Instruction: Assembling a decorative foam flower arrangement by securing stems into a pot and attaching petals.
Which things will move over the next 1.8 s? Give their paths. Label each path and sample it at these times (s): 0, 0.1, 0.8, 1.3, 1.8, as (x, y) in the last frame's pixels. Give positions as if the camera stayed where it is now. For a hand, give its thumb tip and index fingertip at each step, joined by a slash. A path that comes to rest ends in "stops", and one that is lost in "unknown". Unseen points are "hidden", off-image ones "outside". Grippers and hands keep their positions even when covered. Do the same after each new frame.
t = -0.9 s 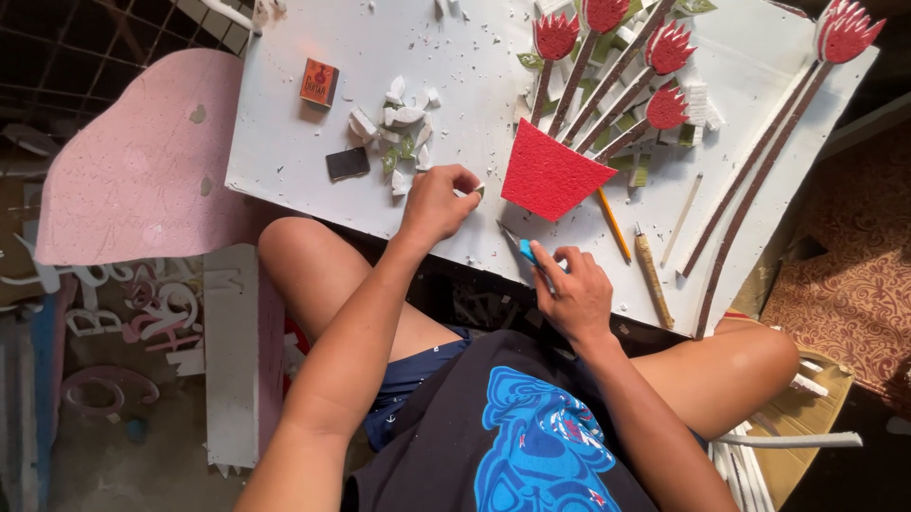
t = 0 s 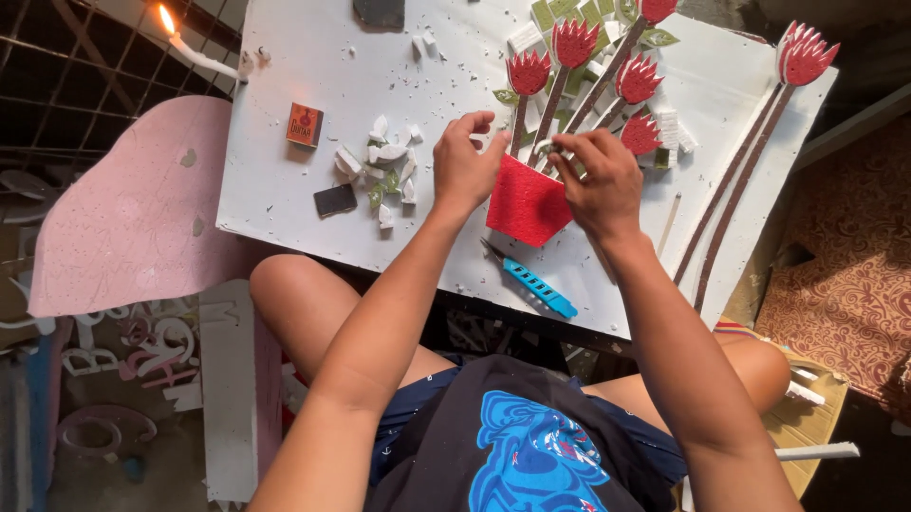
small green foam leaf: (547, 148) (548, 127) (533, 102) (530, 108) (531, 111)
left hand: (503, 135)/(491, 117) (515, 135)/(491, 111) (523, 123)/(512, 114) (526, 123)/(509, 116) (521, 123)/(504, 122)
right hand: (552, 153)/(555, 140) (553, 133)/(556, 121) (539, 109)/(540, 94) (537, 114)/(535, 103) (544, 119)/(543, 100)

